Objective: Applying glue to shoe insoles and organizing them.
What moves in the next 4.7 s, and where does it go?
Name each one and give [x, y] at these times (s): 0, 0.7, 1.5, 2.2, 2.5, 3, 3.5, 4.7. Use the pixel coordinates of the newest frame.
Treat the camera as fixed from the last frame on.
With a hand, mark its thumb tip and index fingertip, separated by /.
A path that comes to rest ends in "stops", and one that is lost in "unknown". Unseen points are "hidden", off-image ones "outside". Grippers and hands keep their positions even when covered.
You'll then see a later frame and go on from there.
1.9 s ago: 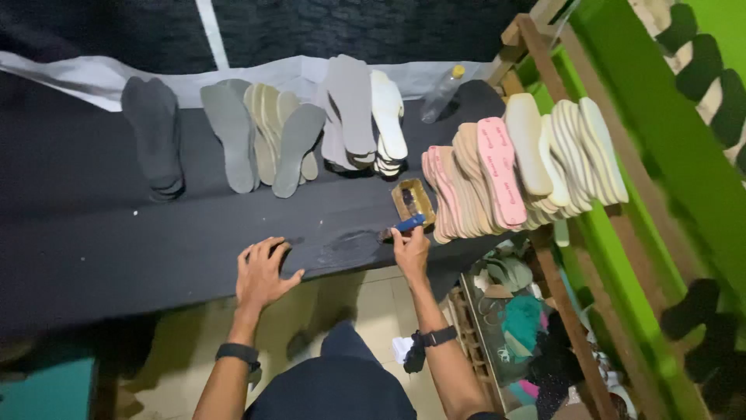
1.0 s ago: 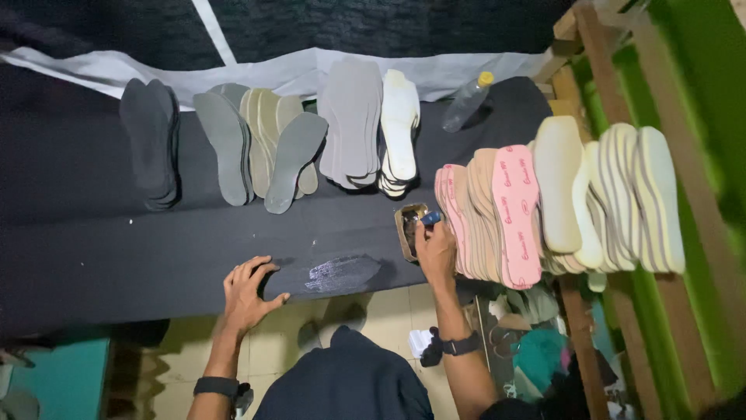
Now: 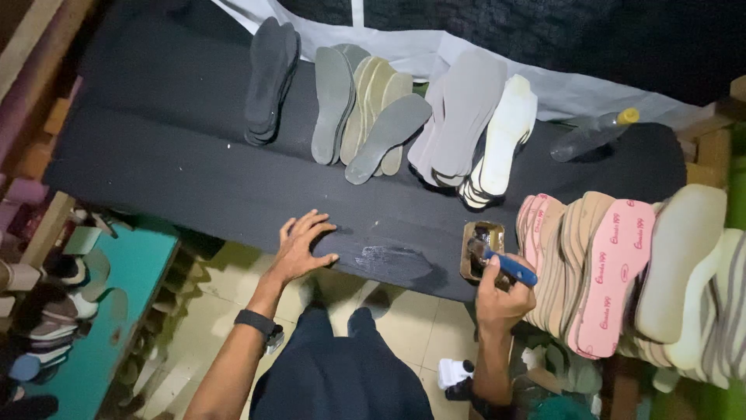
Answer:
blue-handled glue brush: [504, 264] [337, 245] [332, 247] [355, 251] [388, 270] [381, 268] [358, 261] [375, 273]
left hand: [336, 261]/[333, 229] [306, 253]/[287, 210] [300, 255]/[281, 211] [310, 261]/[290, 216] [311, 263]/[292, 218] [313, 268]/[295, 220] stops
right hand: [497, 259]/[506, 257] [333, 242]/[344, 241] [328, 244]/[338, 245] [350, 248]/[360, 248] [381, 265]/[392, 266] [377, 264]/[387, 264] [353, 259]/[362, 259] [370, 272]/[380, 271]

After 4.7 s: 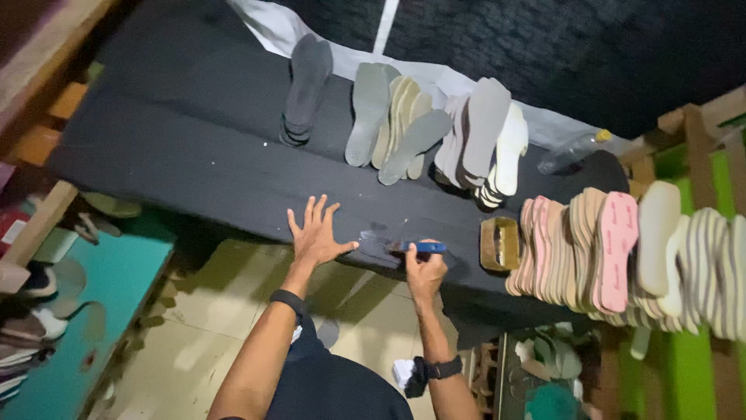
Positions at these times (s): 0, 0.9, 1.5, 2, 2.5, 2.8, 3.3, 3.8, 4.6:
blue-handled glue brush: [417, 247] [443, 259] [435, 257] [418, 254] [400, 245] [443, 264] [416, 252] [471, 269] [474, 287]
left hand: [357, 249]/[335, 205] [359, 247]/[337, 204] [362, 248]/[338, 203] [359, 243]/[339, 204] [360, 243]/[340, 204] [360, 243]/[341, 204] [360, 241]/[340, 203] [359, 240]/[338, 203] [371, 228]/[386, 209]
right hand: [413, 246]/[421, 246] [437, 254]/[443, 256] [431, 254]/[440, 255] [413, 252]/[418, 252] [397, 244]/[405, 243] [438, 260]/[443, 261] [412, 249]/[418, 248] [466, 266]/[474, 268] [470, 282]/[478, 285]

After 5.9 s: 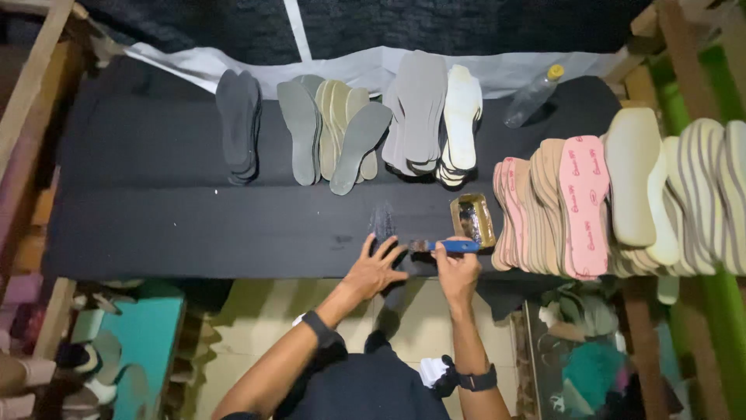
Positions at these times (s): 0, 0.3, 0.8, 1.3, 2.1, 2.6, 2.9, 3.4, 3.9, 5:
blue-handled glue brush: [446, 246] [435, 230] [420, 223] [407, 223] [419, 248] [410, 249] [418, 253] [421, 263] [422, 262] [428, 260]
black insole: [385, 251] [373, 258] [367, 261] [356, 252] [357, 261] stops
left hand: [390, 277]/[408, 274] [369, 293]/[387, 280] [353, 268]/[371, 239] [318, 279]/[329, 236] [310, 278]/[319, 241] [307, 277]/[316, 239] [306, 277]/[315, 240] [306, 275]/[314, 239] [307, 276]/[315, 240] [313, 279]/[321, 241]
right hand: [440, 245]/[447, 240] [428, 229]/[434, 223] [415, 222]/[419, 217] [403, 222]/[412, 219] [418, 246]/[426, 245] [407, 248]/[417, 247] [416, 250]/[425, 250] [419, 261]/[426, 260] [418, 260]/[428, 260] [424, 258]/[431, 255]

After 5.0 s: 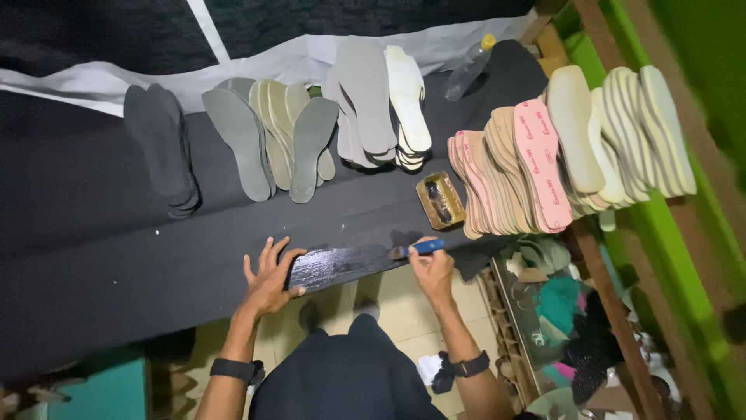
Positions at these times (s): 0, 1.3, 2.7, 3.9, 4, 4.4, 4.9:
blue-handled glue brush: [417, 250] [444, 164] stops
black insole: [343, 265] [349, 279] [569, 332] [606, 216] [606, 215] [611, 219] [614, 225]
left hand: [305, 296]/[304, 255] [336, 320]/[323, 269] [591, 395]/[599, 354] [648, 191]/[645, 184] [659, 191]/[675, 183] [666, 196]/[657, 193] [688, 194]/[690, 181]
right hand: [412, 248]/[418, 244] [417, 265]/[431, 230] [575, 369]/[607, 361] [634, 237]/[661, 232] [642, 231]/[660, 228] [669, 233]/[685, 230] [670, 267]/[674, 269]

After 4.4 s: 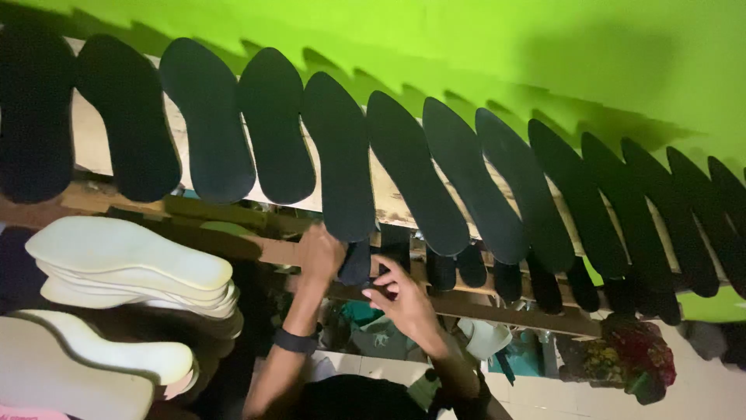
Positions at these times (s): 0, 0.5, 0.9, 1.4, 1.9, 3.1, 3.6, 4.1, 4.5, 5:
black insole: [356, 259] [363, 257] [404, 192] stops
left hand: [341, 233]/[337, 234] [341, 234]/[330, 220] [347, 303]/[342, 292] outside/[415, 417] outside outside outside outside outside outside
right hand: [366, 292]/[373, 257] [402, 302]/[407, 290] [421, 311]/[423, 308] [459, 340]/[459, 337] outside outside outside outside outside outside

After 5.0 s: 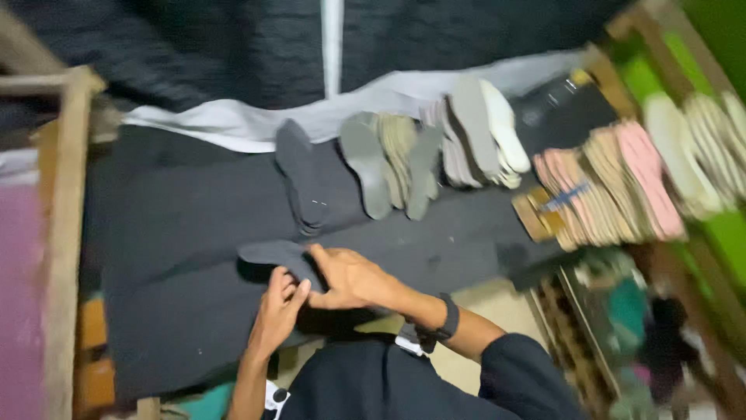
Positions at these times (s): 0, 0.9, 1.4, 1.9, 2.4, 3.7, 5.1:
blue-handled glue brush: [562, 198] [562, 198] [562, 198] [567, 204] [558, 203] [588, 207] [534, 248]
black insole: [283, 262] [422, 329] [480, 280] [479, 266] stops
left hand: [304, 283]/[300, 269] [387, 348]/[395, 333] [479, 304]/[476, 273] [477, 283]/[459, 255] [472, 283]/[454, 257] [471, 288]/[451, 261] [457, 290]/[447, 268]
right hand: [308, 297]/[309, 250] [470, 317]/[470, 309] [526, 271]/[523, 264] [579, 214]/[592, 205] [572, 195]/[569, 198] [600, 202]/[605, 196] [542, 244]/[545, 242]

